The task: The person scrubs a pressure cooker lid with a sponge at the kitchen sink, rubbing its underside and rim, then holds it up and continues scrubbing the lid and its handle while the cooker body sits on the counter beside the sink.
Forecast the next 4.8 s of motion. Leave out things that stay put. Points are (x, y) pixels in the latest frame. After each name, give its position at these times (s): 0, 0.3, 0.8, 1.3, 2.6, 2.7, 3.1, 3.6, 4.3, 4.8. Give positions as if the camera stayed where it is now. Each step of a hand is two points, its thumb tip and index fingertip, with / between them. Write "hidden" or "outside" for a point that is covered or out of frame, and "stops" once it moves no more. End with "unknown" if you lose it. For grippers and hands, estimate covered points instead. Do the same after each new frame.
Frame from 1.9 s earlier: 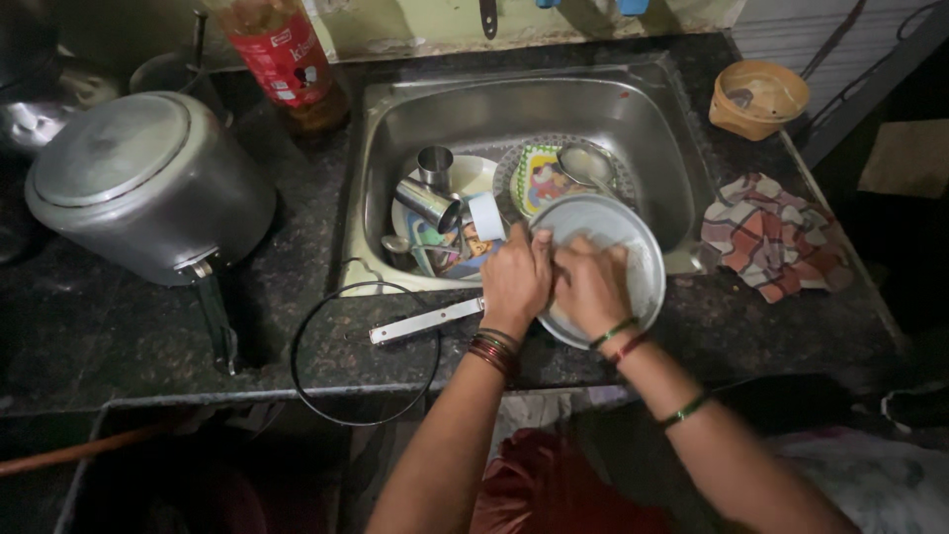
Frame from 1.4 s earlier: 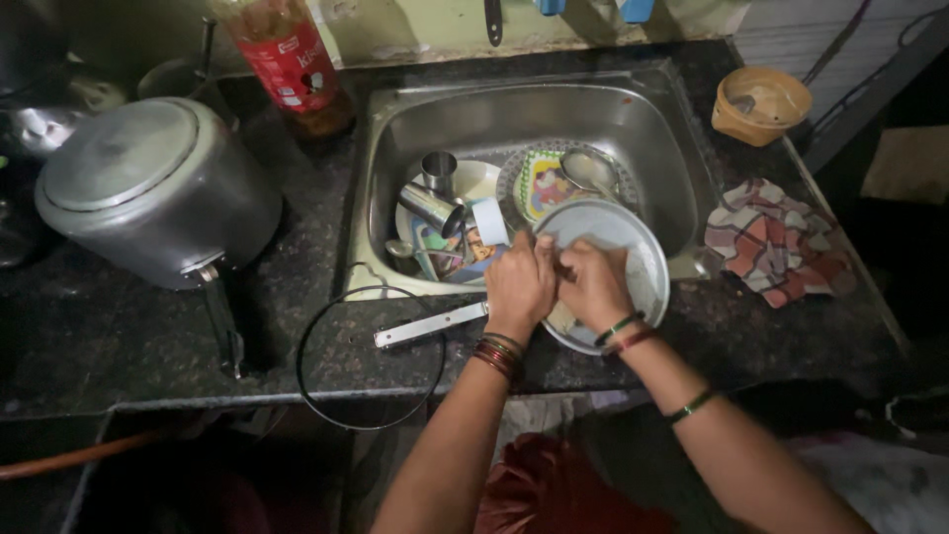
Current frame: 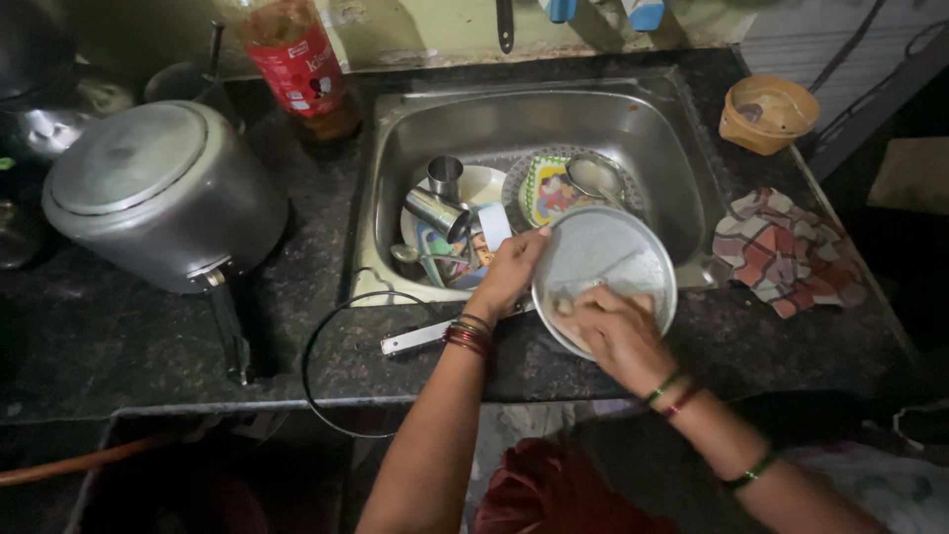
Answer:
thin beige scrubbing sponge: (572, 314) (564, 306) (569, 317) (572, 307) (557, 287) (562, 284) (557, 287) (556, 287) (583, 285) (581, 286)
right hand: (579, 325)/(564, 321) (572, 323)/(556, 314) (580, 333)/(561, 324) (589, 319)/(570, 301) (574, 306)/(558, 278) (585, 304)/(569, 282) (573, 307)/(556, 279) (571, 304)/(554, 279) (595, 309)/(583, 281) (594, 308)/(580, 281)

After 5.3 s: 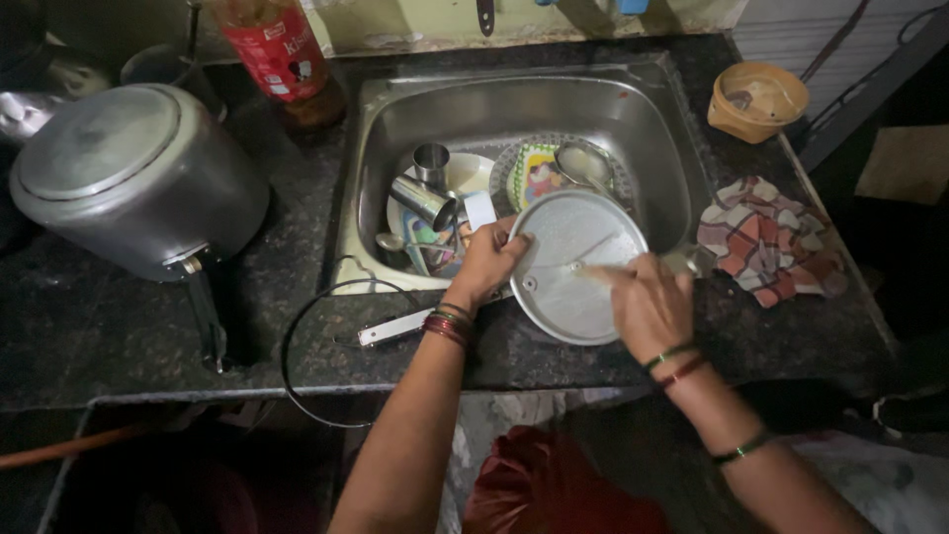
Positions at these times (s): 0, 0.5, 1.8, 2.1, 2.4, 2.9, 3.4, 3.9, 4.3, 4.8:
thin beige scrubbing sponge: (598, 277) (590, 282) (578, 277) (579, 291) (612, 289) (570, 230) (537, 220) (616, 273) (539, 293) (569, 320)
right hand: (619, 285)/(591, 271) (587, 281)/(578, 251) (574, 267)/(564, 268) (578, 276)/(567, 264) (616, 271)/(600, 251) (573, 243)/(551, 228) (544, 236)/(532, 225) (624, 272)/(631, 265) (545, 294)/(534, 278) (564, 315)/(556, 317)

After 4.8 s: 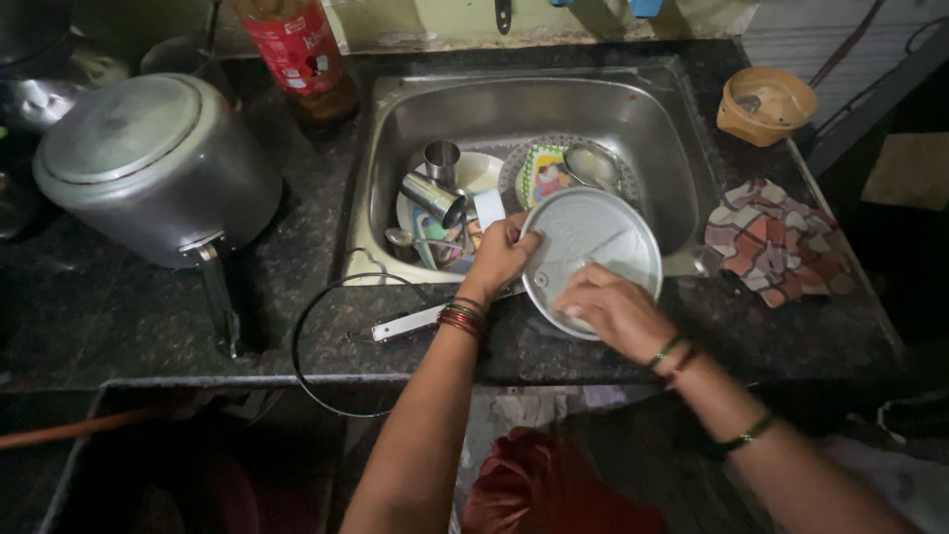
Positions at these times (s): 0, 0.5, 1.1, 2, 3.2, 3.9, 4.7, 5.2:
aluminium pressure cooker lid with long handle: (592, 263) (592, 262) (590, 263) (587, 264) (578, 266) (558, 266) (553, 269) (549, 270)
thin beige scrubbing sponge: (577, 313) (618, 316) (637, 280) (601, 235) (592, 314) (611, 301) (423, 318) (424, 320)
left hand: (540, 235)/(546, 217) (539, 237)/(544, 219) (538, 238)/(544, 221) (539, 238)/(538, 205) (444, 349)/(440, 305) (406, 355)/(408, 316) stops
right hand: (573, 308)/(564, 310) (629, 309)/(610, 324) (650, 284)/(640, 296) (625, 238)/(602, 233) (592, 306)/(588, 288) (616, 296)/(618, 282) (438, 326)/(425, 314) (448, 328)/(425, 317)

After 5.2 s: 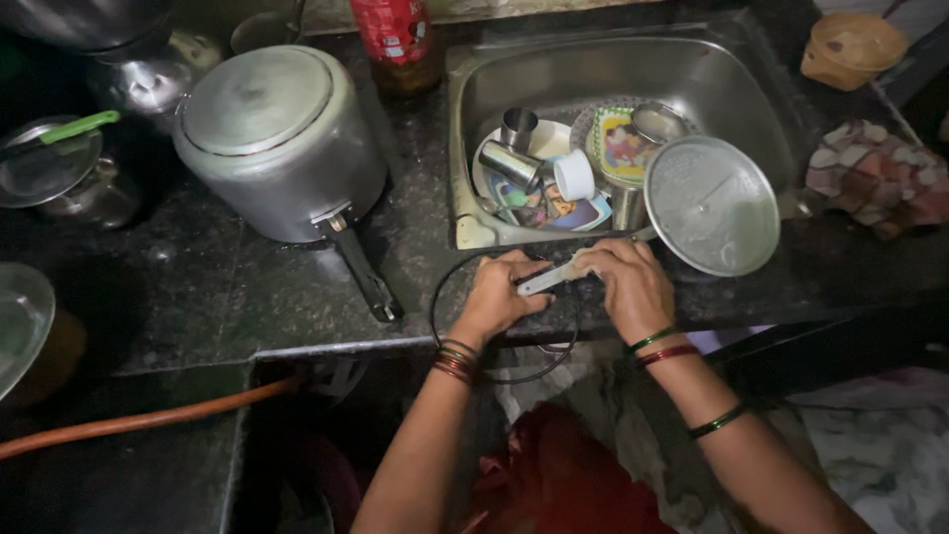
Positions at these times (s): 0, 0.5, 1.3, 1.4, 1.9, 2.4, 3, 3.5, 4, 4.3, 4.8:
thin beige scrubbing sponge: (581, 264) (577, 266) (546, 276) (539, 281) (539, 281) (539, 282) (593, 260) (606, 258) (626, 258) stops
right hand: (607, 270)/(584, 261) (596, 280)/(569, 266) (562, 296)/(540, 281) (557, 302)/(530, 289) (559, 311)/(529, 292) (557, 306)/(527, 289) (615, 281)/(596, 255) (618, 277)/(602, 247) (632, 262)/(638, 223) (633, 263)/(619, 233) (634, 248)/(627, 237)

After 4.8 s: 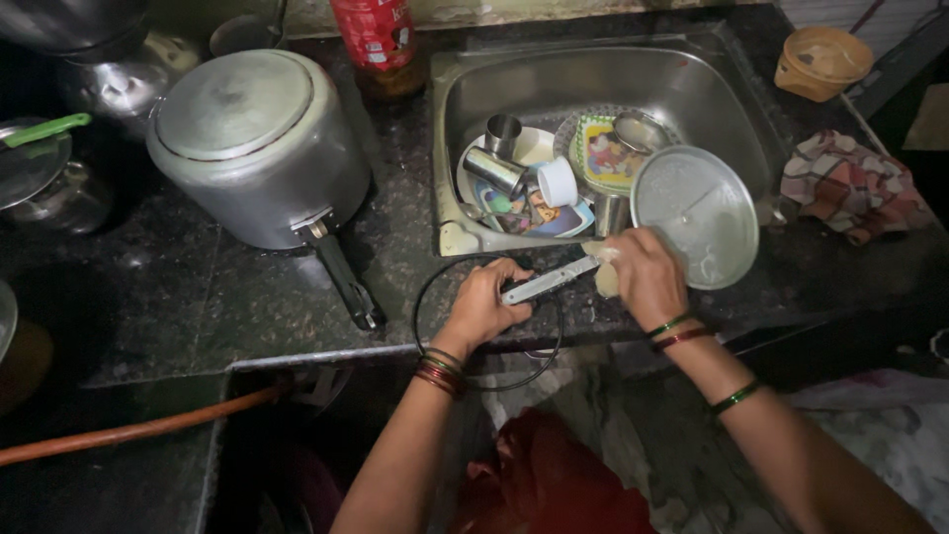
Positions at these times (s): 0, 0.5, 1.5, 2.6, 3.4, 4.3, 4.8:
aluminium pressure cooker lid with long handle: (692, 217) (691, 215) (690, 215) (692, 215) (691, 217) (692, 214) (704, 179)
thin beige scrubbing sponge: (605, 267) (605, 265) (619, 287) (576, 277) (573, 275) (670, 254) (661, 224)
left hand: (525, 309)/(523, 283) (526, 307)/(520, 283) (524, 305)/(520, 283) (525, 308)/(523, 281) (526, 309)/(523, 282) (524, 307)/(521, 280) (530, 284)/(520, 253)
right hand: (616, 255)/(609, 244) (609, 275)/(589, 247) (626, 289)/(604, 272) (590, 287)/(565, 262) (592, 286)/(572, 266) (654, 279)/(673, 238) (683, 235)/(666, 212)

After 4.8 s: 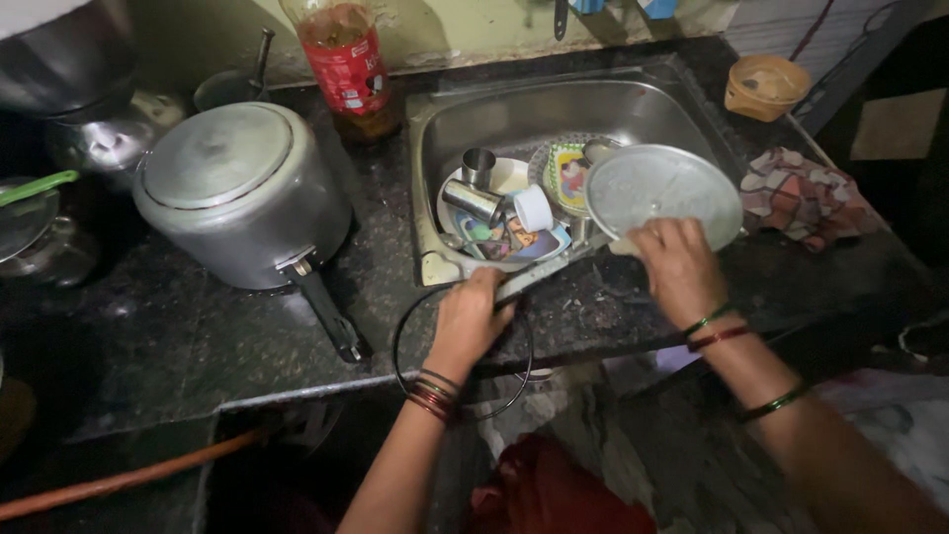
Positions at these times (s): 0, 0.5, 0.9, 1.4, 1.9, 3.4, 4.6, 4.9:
aluminium pressure cooker lid with long handle: (663, 200) (650, 187) (665, 198) (648, 232) (634, 239) (631, 251) stops
thin beige scrubbing sponge: (627, 243) (663, 134) (736, 162) (716, 228) (681, 249) (643, 258) (607, 273) (677, 251)
left hand: (510, 308)/(499, 279) (537, 287)/(509, 279) (529, 300)/(518, 310) (522, 306)/(523, 330) (516, 299)/(520, 330) (516, 306)/(515, 341) stops
right hand: (649, 253)/(631, 232) (672, 149)/(655, 122) (706, 165)/(725, 141) (719, 230)/(744, 215) (685, 256)/(681, 242) (650, 270)/(640, 254) (615, 286)/(603, 269) (688, 258)/(672, 241)

